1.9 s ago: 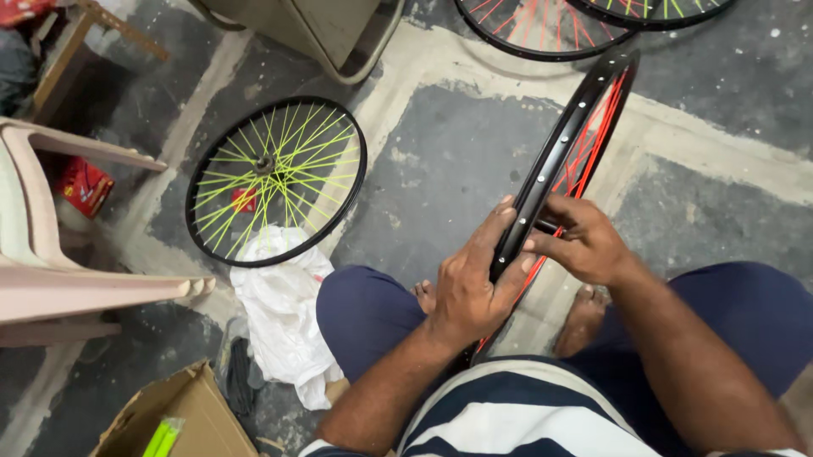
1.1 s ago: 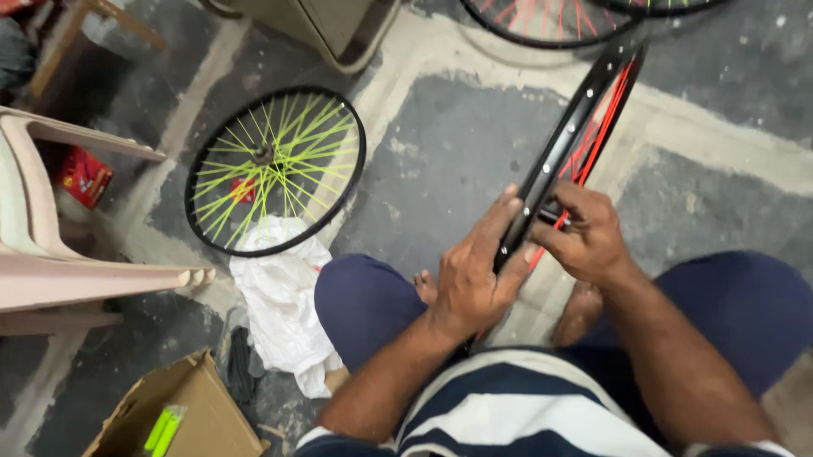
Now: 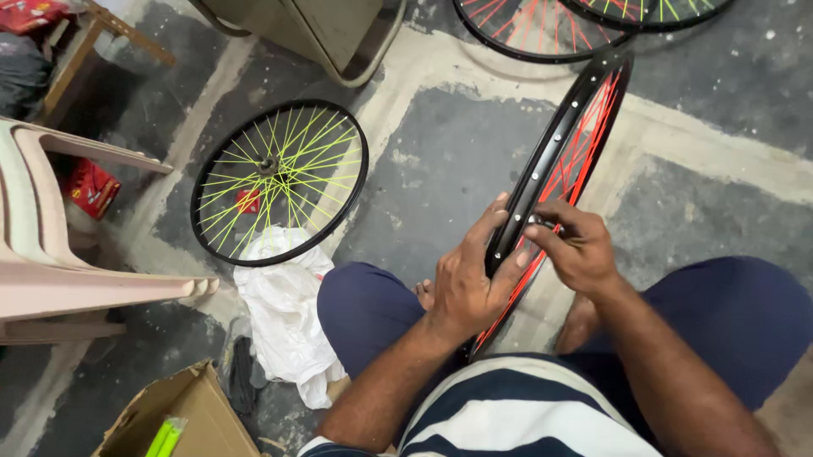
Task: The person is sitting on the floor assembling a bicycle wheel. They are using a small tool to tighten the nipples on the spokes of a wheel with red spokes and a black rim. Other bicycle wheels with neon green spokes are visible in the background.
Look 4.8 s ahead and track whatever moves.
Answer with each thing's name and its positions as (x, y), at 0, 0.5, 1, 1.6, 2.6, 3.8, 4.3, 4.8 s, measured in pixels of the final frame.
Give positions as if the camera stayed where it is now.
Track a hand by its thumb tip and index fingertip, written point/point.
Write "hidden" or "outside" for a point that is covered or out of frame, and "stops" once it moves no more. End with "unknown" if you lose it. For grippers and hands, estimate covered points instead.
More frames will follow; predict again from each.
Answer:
small metal spoke wrench: (533, 221) (542, 221) (536, 223) (529, 225) (531, 222) (536, 224) (550, 226) (549, 227)
left hand: (524, 250)/(498, 207) (523, 251)/(497, 201) (551, 170)/(547, 110) (519, 254)/(513, 215) (521, 250)/(514, 213) (522, 251)/(505, 206) (534, 255)/(508, 203) (535, 253)/(511, 204)
right hand: (529, 230)/(527, 217) (525, 222)/(539, 205) (551, 214)/(546, 199) (539, 237)/(540, 220) (529, 237)/(519, 205) (541, 230)/(549, 205) (522, 220)/(537, 203) (514, 217)/(522, 199)

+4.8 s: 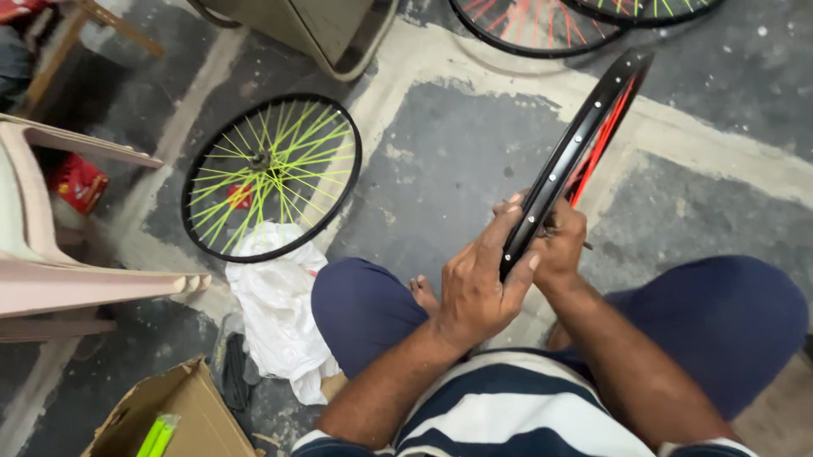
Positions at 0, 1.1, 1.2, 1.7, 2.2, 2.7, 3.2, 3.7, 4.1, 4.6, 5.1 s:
black bicycle wheel with red spokes: (547, 207) (549, 213) (548, 209) (553, 219) (555, 219) (560, 219) (558, 218) (559, 219) (561, 214) (551, 215) (556, 226)
left hand: (534, 255)/(511, 206) (531, 261)/(522, 216) (531, 257)/(523, 216) (521, 267)/(517, 230) (519, 288)/(505, 247) (547, 257)/(540, 223) (544, 253)/(538, 222) (540, 252)/(535, 219) (544, 257)/(541, 224) (537, 255)/(530, 222) (538, 264)/(511, 213)
right hand: (512, 219)/(519, 202) (544, 238)/(526, 222) (537, 236)/(533, 210) (545, 239)/(548, 224) (562, 213)/(544, 205) (561, 239)/(556, 228) (562, 238)/(558, 228) (530, 237)/(535, 220) (532, 230)/(537, 212) (534, 237)/(548, 225) (540, 243)/(523, 216)

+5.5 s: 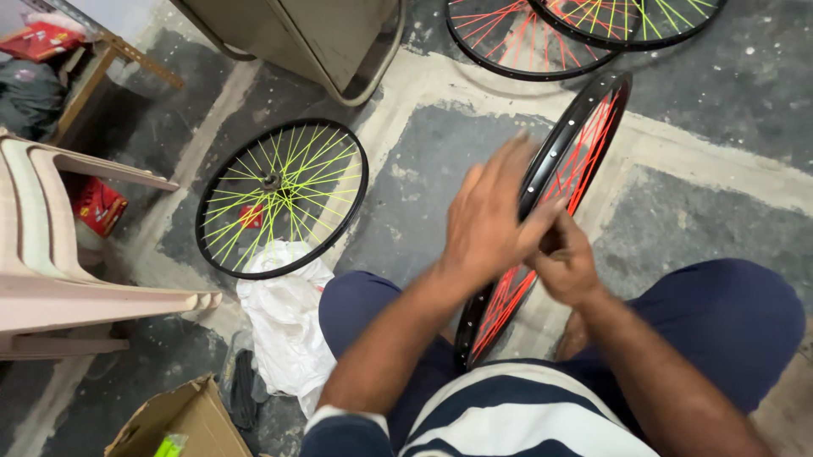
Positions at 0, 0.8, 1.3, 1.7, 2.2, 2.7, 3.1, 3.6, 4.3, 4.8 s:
black bicycle wheel with red spokes: (541, 222) (536, 206) (531, 206) (529, 202) (531, 199) (536, 205) (534, 204) (542, 206) (534, 209) (536, 219)
left hand: (553, 202)/(525, 143) (516, 245)/(504, 218) (518, 244)/(506, 217) (517, 248)/(507, 219) (517, 241)/(506, 214) (523, 249)/(512, 223) (520, 248)/(509, 219) (524, 254)/(516, 226) (520, 254)/(490, 210) (545, 179)/(540, 140)
right hand: (527, 237)/(529, 217) (540, 232)/(536, 223) (519, 227)/(521, 209) (517, 232)/(524, 210) (517, 225)/(525, 206) (510, 236)/(505, 223) (514, 231)/(527, 227) (525, 245)/(533, 221) (528, 246)/(517, 222) (542, 225)/(538, 212)

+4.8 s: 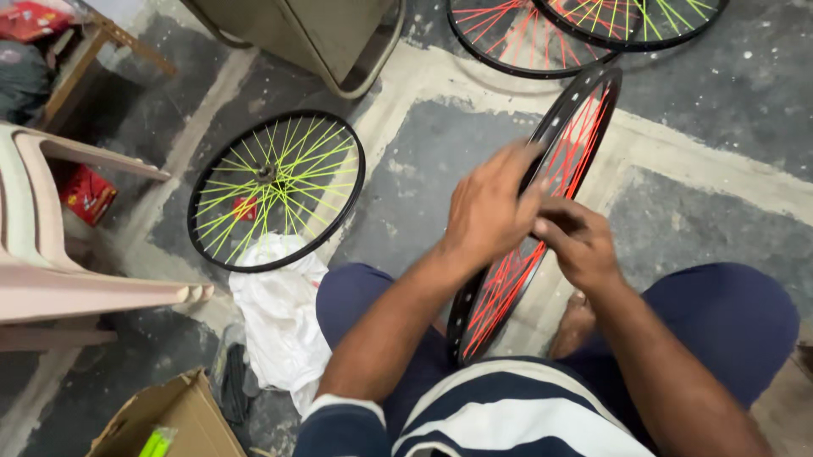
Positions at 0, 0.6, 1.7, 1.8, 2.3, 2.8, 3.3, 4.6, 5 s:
black bicycle wheel with red spokes: (535, 220) (529, 203) (534, 204) (540, 220) (529, 214) (541, 211) (538, 219) (529, 211) (527, 209)
small metal spoke wrench: (529, 235) (521, 240) hidden hidden (505, 231) (530, 236) (528, 232) (530, 234) (535, 227)
left hand: (545, 179)/(540, 140) (510, 260)/(501, 227) (522, 260)/(506, 214) (527, 266)/(514, 220) (501, 243)/(490, 215) (517, 257)/(511, 228) (520, 254)/(509, 221) (519, 253)/(505, 233) (517, 252)/(504, 233)
right hand: (539, 225)/(536, 211) (511, 247)/(509, 224) (503, 244)/(506, 216) (513, 237)/(508, 217) (506, 249)/(514, 229) (522, 254)/(519, 246) (521, 237)/(520, 225) (521, 239)/(527, 224) (521, 239)/(518, 212)

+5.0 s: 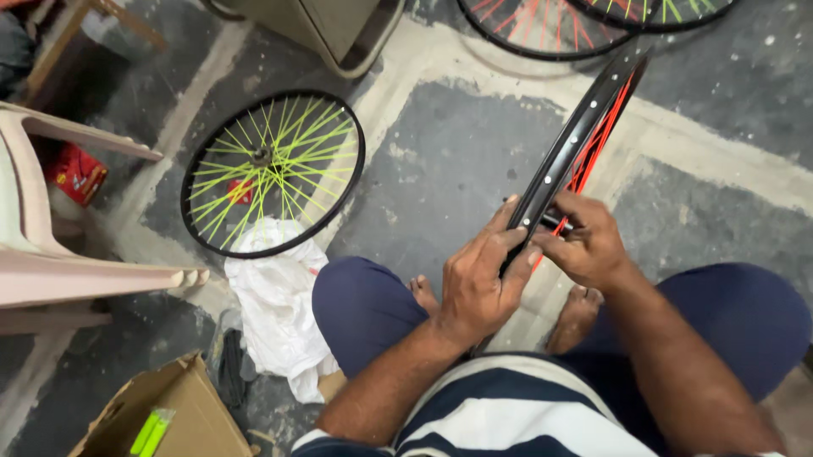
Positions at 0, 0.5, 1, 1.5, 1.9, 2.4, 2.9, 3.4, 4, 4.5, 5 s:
black bicycle wheel with red spokes: (546, 206) (547, 199) (550, 197) (554, 196) (557, 200) (574, 209) (584, 205) (573, 209) (571, 206) (567, 204) (564, 207)
small metal spoke wrench: (550, 222) (548, 221) (546, 219) (544, 217) (560, 216) (590, 220) (606, 211) (593, 215) (578, 219) stops
left hand: (534, 252)/(520, 231) (535, 249)/(522, 229) (539, 244)/(525, 223) (537, 241)/(523, 218) (547, 242)/(517, 197) (599, 240)/(540, 158) (600, 239)/(547, 160) (586, 241)/(541, 169) (581, 245)/(536, 172) (567, 233)/(532, 170) (538, 222)/(532, 181)
right hand: (535, 234)/(532, 205) (542, 221)/(528, 200) (549, 221)/(531, 200) (532, 226)/(539, 211) (548, 223)/(540, 196) (598, 199)/(578, 182) (569, 198)/(606, 197) (584, 214)/(568, 176) (584, 201)/(566, 181) (575, 206)/(558, 175) (550, 200)/(580, 204)

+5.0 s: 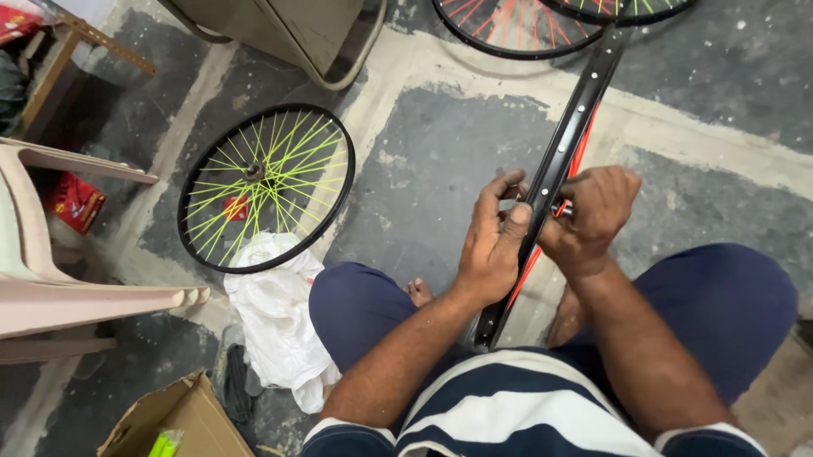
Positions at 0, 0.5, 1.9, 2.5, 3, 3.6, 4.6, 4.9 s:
black bicycle wheel with red spokes: (546, 197) (552, 200) (544, 201) (535, 202) (524, 201) stops
small metal spoke wrench: (563, 207) hidden (539, 203) (527, 201) (525, 206) (529, 215) (526, 218) (522, 215)
left hand: (522, 212)/(515, 175) (559, 240)/(539, 188) (537, 242)/(504, 189) (517, 238)/(506, 191) (509, 246)/(500, 203) (509, 249)/(499, 206) (512, 247)/(502, 207) (510, 248)/(480, 198)
right hand: (534, 192)/(562, 194) (556, 214)/(539, 186) (544, 210)/(540, 196) (535, 215)/(537, 198) (520, 218)/(524, 191) (529, 222)/(529, 204) (507, 216)/(509, 192) (518, 224)/(503, 195)

